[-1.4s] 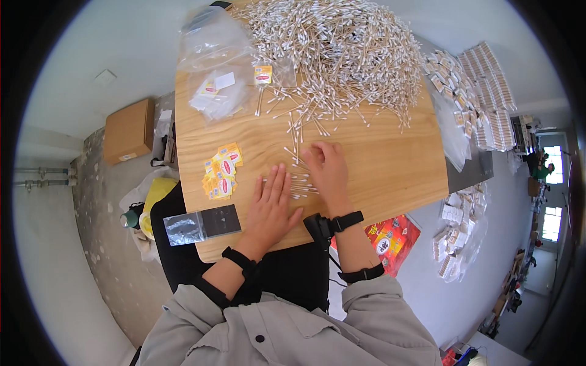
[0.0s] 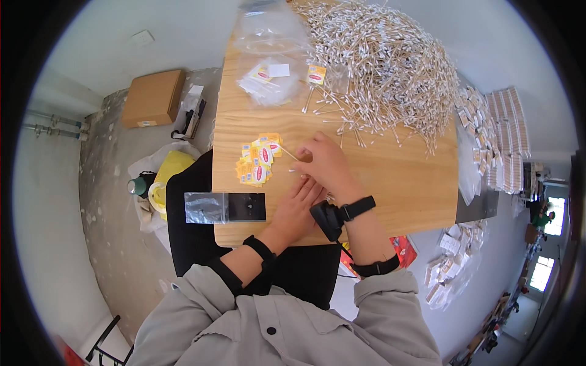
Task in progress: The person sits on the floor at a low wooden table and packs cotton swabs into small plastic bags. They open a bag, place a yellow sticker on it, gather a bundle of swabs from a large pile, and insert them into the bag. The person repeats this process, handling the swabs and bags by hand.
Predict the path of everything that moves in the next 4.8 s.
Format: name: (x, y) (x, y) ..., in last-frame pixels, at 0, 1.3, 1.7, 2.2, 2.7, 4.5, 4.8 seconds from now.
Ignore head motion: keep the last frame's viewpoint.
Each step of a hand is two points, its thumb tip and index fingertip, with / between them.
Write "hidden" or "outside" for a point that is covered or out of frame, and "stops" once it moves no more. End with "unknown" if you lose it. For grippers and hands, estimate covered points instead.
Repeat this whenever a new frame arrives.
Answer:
left hand: (321, 213)/(324, 184) (317, 212)/(324, 191) (321, 211)/(325, 185) (326, 208)/(322, 173) stops
right hand: (301, 164)/(304, 157) (315, 165)/(317, 161) (347, 156)/(349, 153) (343, 174)/(345, 169) (354, 168)/(355, 163) (339, 177)/(342, 174) (341, 181)/(342, 176)

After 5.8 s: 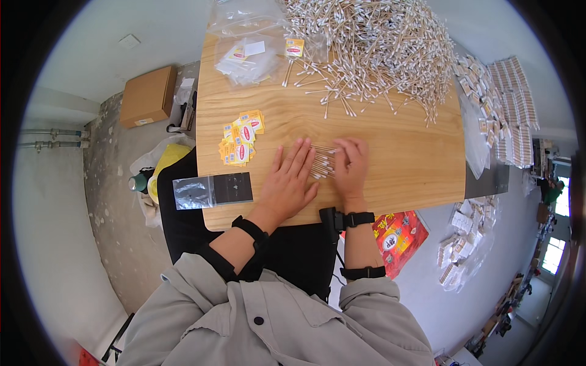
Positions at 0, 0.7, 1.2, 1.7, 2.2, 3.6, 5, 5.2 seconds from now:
bundle of cotton swabs: (320, 161) (316, 160) (315, 166) (304, 166) (305, 168) (304, 167) (304, 172) (281, 181)
few loose cotton swabs: hidden hidden hidden hidden hidden (305, 152) (314, 135) (314, 135)
right hand: (339, 150)/(337, 142) (361, 147)/(350, 131) (353, 149)/(342, 132) (335, 150)/(323, 134) (315, 160)/(317, 151) (324, 146)/(324, 134) (328, 156)/(317, 140) (300, 167)/(289, 152)

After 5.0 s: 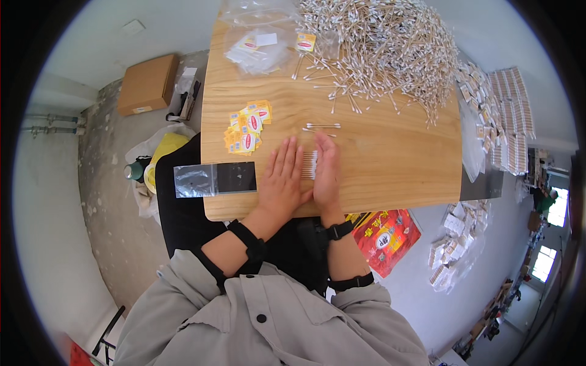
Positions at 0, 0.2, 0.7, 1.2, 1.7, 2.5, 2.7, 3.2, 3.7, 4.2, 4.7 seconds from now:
bundle of cotton swabs: (307, 165) (285, 173) (261, 173) (255, 174) (249, 174) (252, 175) (252, 175) (249, 175) (241, 175) stops
right hand: (332, 150)/(321, 134) (304, 159)/(294, 144) (287, 158)/(287, 144) (277, 157)/(282, 134) (269, 151)/(272, 128) (274, 149)/(281, 130) (269, 154)/(271, 141) (262, 153)/(263, 129) stops

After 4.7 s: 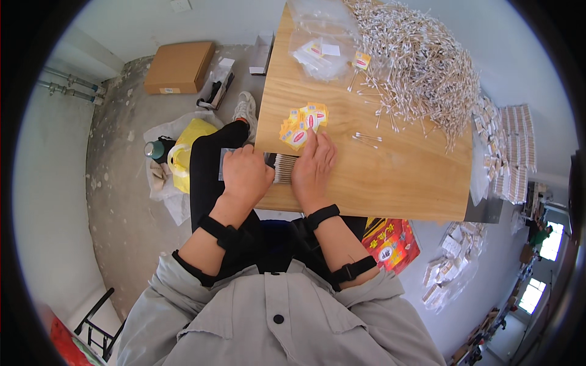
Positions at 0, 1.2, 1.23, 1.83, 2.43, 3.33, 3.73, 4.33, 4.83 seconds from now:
bundle of cotton swabs: (285, 169) (272, 167) (271, 166) (259, 167) stops
small clear plastic bag: (240, 164) (244, 160) (249, 161) (244, 162) (246, 163) (253, 166) stops
yellow label: hidden hidden hidden hidden hidden hidden (320, 121) (322, 123) (285, 162)
left hand: (262, 165)/(257, 163) (259, 163)/(252, 152) (256, 161)/(248, 146) (249, 156)/(251, 158) (249, 158)/(252, 159) (247, 155)/(252, 158) (235, 152)/(242, 154) (238, 152)/(244, 154) (249, 157)/(250, 156)
right hand: (309, 154)/(313, 130) (290, 147)/(294, 125) (290, 147)/(295, 125) (284, 148)/(286, 124) (285, 159)/(294, 143) (296, 147)/(307, 136) (315, 120)/(332, 111) (324, 118)/(329, 115) (298, 160)/(300, 156)

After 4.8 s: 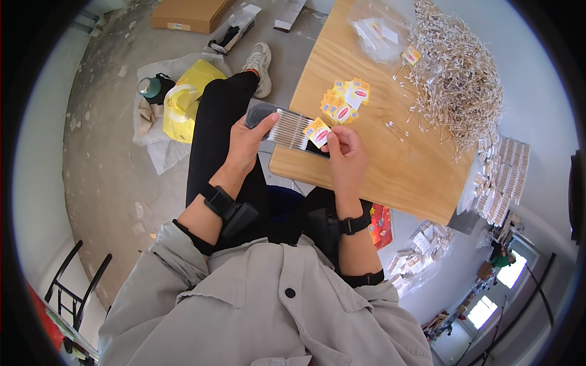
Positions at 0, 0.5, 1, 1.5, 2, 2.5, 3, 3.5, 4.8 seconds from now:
yellow label: (318, 132) (302, 135) (291, 132) (289, 130) (286, 129) stops
bundle of cotton swabs: hidden hidden hidden hidden hidden hidden (413, 107) (403, 118) (377, 130)
few loose cotton swabs: (396, 130) (396, 130) (396, 130) (396, 130) (396, 130) (379, 120) (365, 136) (370, 142) hidden
left hand: (275, 116)/(274, 114) (274, 116)/(273, 115) (260, 105)/(263, 112) (266, 104)/(268, 119) (265, 104)/(265, 116) (345, 171)/(360, 136) (362, 172)/(372, 139) stops
right hand: (329, 133)/(331, 129) (314, 135)/(317, 131) (326, 121)/(331, 111) (321, 123)/(323, 105) (315, 120)/(325, 105) (384, 135)/(390, 128) (410, 100)/(418, 107) (402, 131)/(406, 128) (378, 134)/(387, 126)

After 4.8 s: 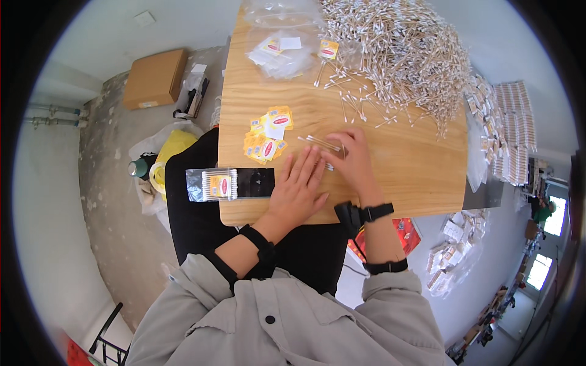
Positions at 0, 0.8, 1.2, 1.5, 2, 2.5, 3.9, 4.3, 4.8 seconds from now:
bundle of cotton swabs: (323, 146) (322, 158) (326, 158) (330, 162) (323, 172) hidden (325, 174) (325, 174) (319, 173)
left hand: (325, 195)/(322, 158) (329, 203)/(327, 161) (329, 200)/(325, 155) (329, 192)/(331, 137) (324, 204)/(319, 152) unknown
right hand: (327, 149)/(334, 137) (349, 111)/(360, 107) (338, 146)/(340, 142) (344, 137)/(345, 131) (336, 171)/(339, 167) (342, 151)/(348, 146) (344, 168)/(349, 155) (332, 185)/(336, 181) (351, 163)/(342, 144)

